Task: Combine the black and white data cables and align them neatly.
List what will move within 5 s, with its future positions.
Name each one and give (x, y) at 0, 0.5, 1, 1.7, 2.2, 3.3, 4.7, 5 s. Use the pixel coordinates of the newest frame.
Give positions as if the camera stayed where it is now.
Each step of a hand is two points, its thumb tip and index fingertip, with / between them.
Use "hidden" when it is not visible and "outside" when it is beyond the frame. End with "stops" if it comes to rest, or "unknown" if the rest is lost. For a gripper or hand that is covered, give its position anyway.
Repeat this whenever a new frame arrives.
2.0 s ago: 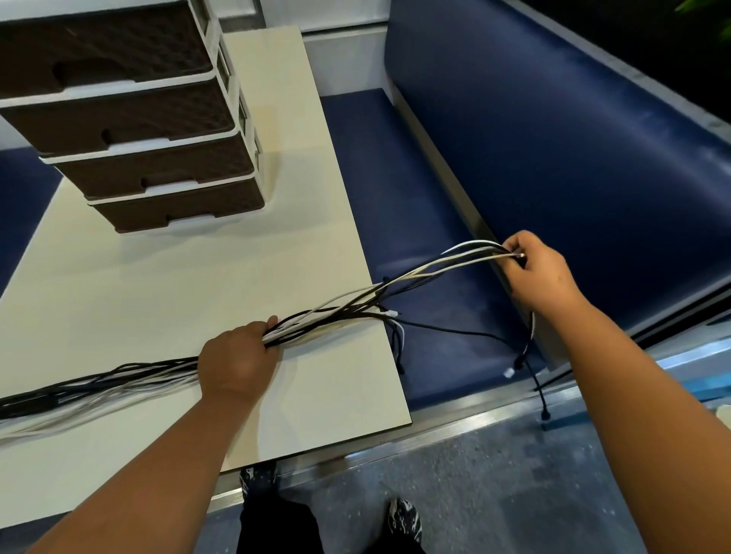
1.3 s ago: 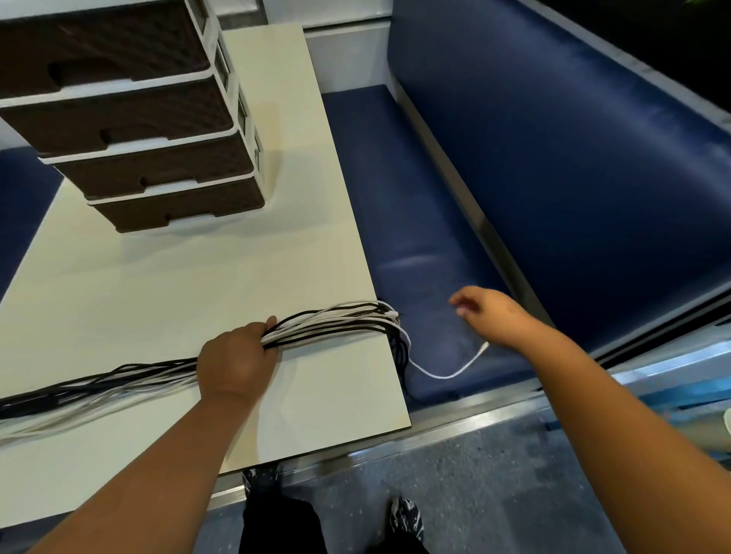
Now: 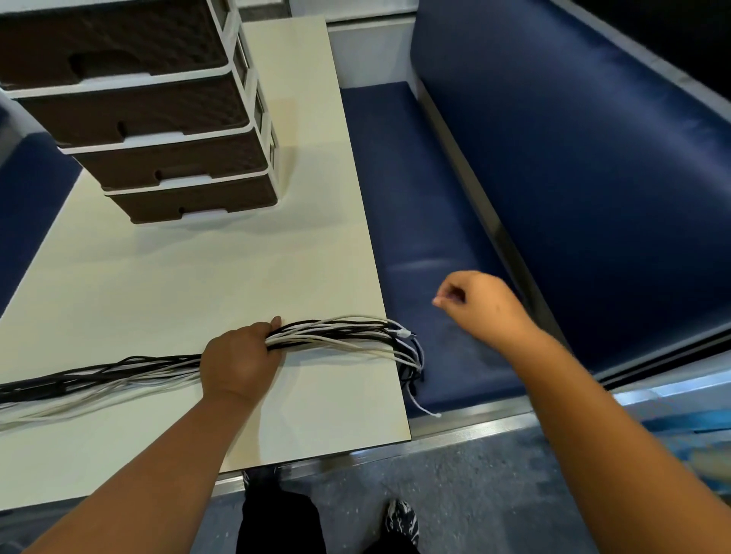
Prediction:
left hand: (275, 339)/(276, 317) (274, 336)/(276, 322) (271, 335)/(275, 319) (277, 324)/(273, 329) (276, 321)/(272, 332) (278, 329)/(273, 327) stops
right hand: (435, 302)/(441, 303) (405, 327)/(401, 330) (388, 332)/(399, 335) (455, 299)/(506, 283) (399, 344)/(389, 336) (453, 333)/(483, 329) (480, 335)/(463, 333) (411, 333)/(404, 332)

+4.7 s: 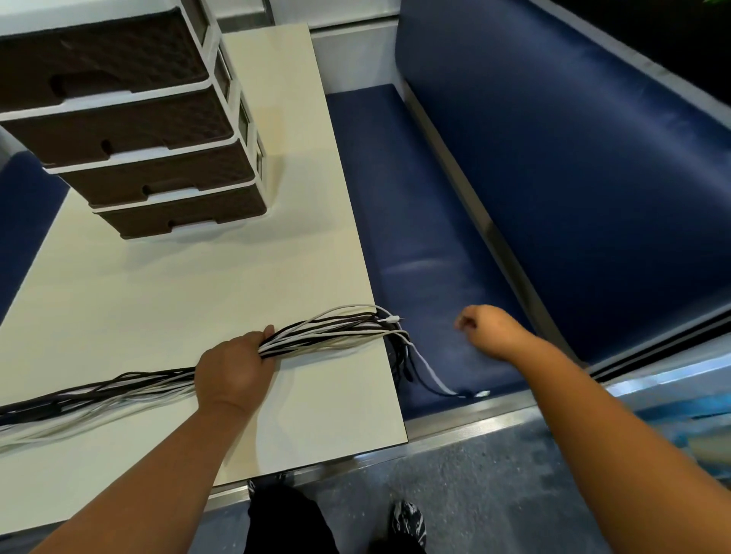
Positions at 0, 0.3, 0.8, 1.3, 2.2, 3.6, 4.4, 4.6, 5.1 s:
bundle of black and white data cables: (190, 380) (188, 381) (189, 380) (189, 380) (189, 380) (188, 379) (195, 378) (190, 368) (216, 360)
left hand: (270, 337)/(267, 335) (271, 337)/(267, 335) (270, 332)/(266, 343) (269, 333)/(267, 337) (270, 336)/(266, 336) (269, 332)/(269, 333) (277, 339)/(268, 352) (272, 342)/(260, 352) (198, 359)/(184, 362)
right hand: (474, 334)/(457, 333) (405, 335)/(397, 334) (406, 348)/(425, 357) (464, 314)/(490, 315) (506, 344)/(492, 318) (471, 336)/(460, 316) (298, 338)/(303, 351) (296, 333)/(310, 355) (292, 323)/(306, 336)

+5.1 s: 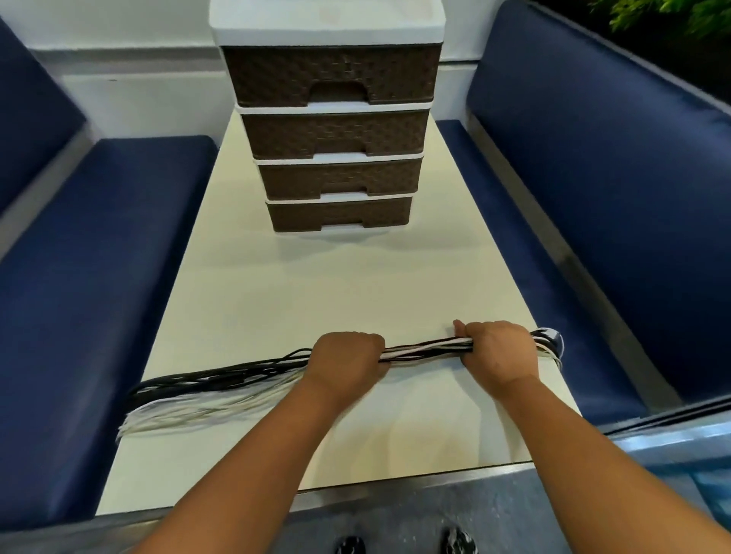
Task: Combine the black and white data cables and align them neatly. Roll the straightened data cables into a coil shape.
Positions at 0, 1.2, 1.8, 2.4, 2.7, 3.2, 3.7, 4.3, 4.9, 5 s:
bundle of black and white data cables: (391, 355) (361, 360) (337, 366) (317, 368) (315, 373) (315, 392) (209, 337) (245, 283) (528, 304) (553, 334)
left hand: (386, 351)/(372, 353) (353, 370)/(342, 372) (298, 366)/(289, 365) (214, 380)/(203, 383) (212, 381)/(207, 383) (210, 391)/(195, 394) (139, 383)/(123, 379) (75, 390)/(53, 421) (294, 107)/(301, 181) (329, 127)/(350, 198)
right hand: (461, 328)/(467, 342) (379, 384)/(377, 368) (367, 357)/(377, 369) (365, 356)/(377, 368) (337, 396)/(370, 336) (215, 401)/(236, 395) (202, 349)/(215, 359) (279, 296)/(281, 320) (547, 432)/(585, 453) (568, 437)/(630, 462)

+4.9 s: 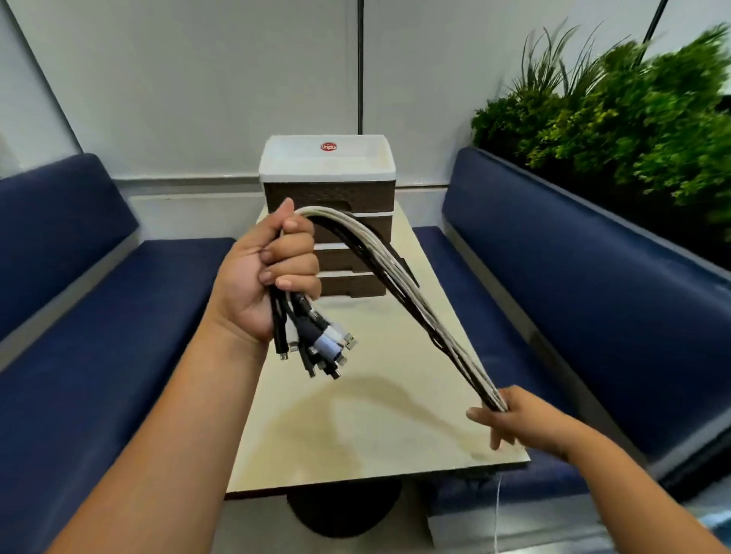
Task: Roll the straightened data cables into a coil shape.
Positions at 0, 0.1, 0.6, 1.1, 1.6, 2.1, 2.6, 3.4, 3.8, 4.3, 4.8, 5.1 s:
bundle of black and white data cables: (417, 303) (433, 320) (406, 415) (400, 343) (399, 354) (408, 360) (371, 287) (359, 308) (340, 339) (377, 352) (421, 381) (406, 369)
left hand: (302, 211)/(303, 231) (315, 218)/(320, 238) (391, 243)/(394, 266) (421, 303)/(444, 323) (417, 351)/(405, 335) (413, 284)/(393, 310) (348, 184)/(346, 207) (313, 188)/(317, 214) (323, 206)/(317, 231) (417, 290)/(432, 302) (471, 353)/(477, 345) (438, 329)/(418, 319)
right hand: (464, 415)/(494, 432) (480, 419)/(521, 432) (465, 475)/(488, 468) (392, 356)/(407, 340) (425, 321)/(427, 253) (467, 304)/(466, 299) (414, 362)/(418, 394) (364, 407)/(378, 405) (395, 369)/(405, 370) (399, 338)/(406, 280) (464, 299)/(456, 284) (565, 203)/(555, 182)

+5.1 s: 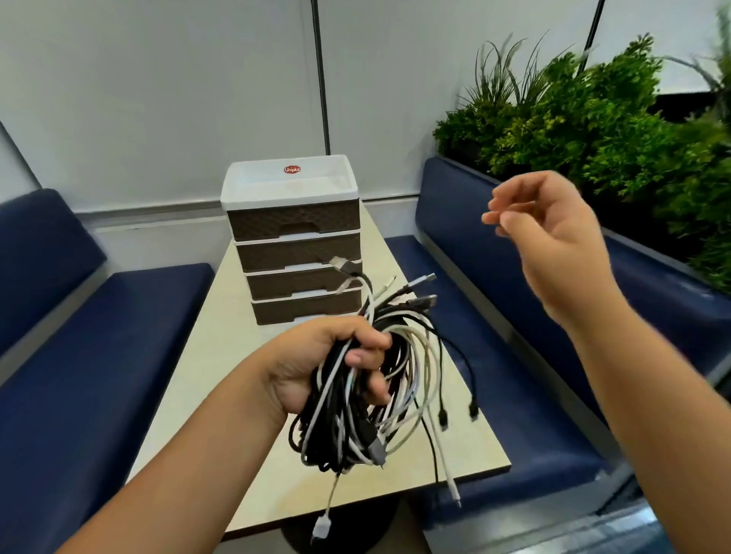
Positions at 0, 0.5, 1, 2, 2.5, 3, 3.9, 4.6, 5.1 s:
bundle of black and white data cables: (365, 394) (376, 423) (392, 354) (335, 328) (374, 339) (377, 339) (380, 326) (380, 344) (363, 342)
left hand: (391, 352)/(376, 342) (399, 381)/(364, 360) (389, 316)/(386, 306) (328, 289)/(289, 290) (372, 296)/(341, 301) (376, 304)/(383, 306) (367, 308)/(368, 311) (366, 319)/(369, 319) (349, 307)/(354, 303)
right hand: (504, 219)/(492, 201) (403, 371)/(402, 355) (384, 299)/(368, 262) (429, 310)/(428, 310) (394, 310)/(387, 297) (401, 310)/(385, 294) (379, 326)/(365, 340) (380, 325)/(370, 330) (388, 318)/(384, 329)

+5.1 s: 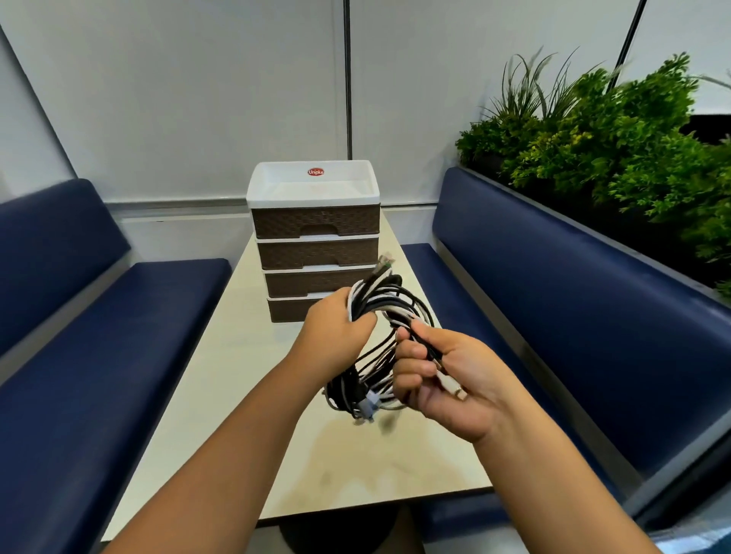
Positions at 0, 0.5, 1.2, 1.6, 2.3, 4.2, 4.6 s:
bundle of black and white data cables: (379, 345) (374, 332) (392, 363) (399, 362) (378, 339) (432, 385) (408, 377)
left hand: (367, 310)/(372, 306) (350, 297)/(347, 297) (385, 322)/(381, 318) (403, 319)/(394, 246) (374, 288)/(367, 254) (473, 321)/(442, 277) (429, 293)/(411, 311)
right hand: (406, 323)/(402, 334) (407, 393)/(410, 426) (381, 238)/(382, 237) (405, 263)/(414, 265) (397, 390)/(408, 410) unknown

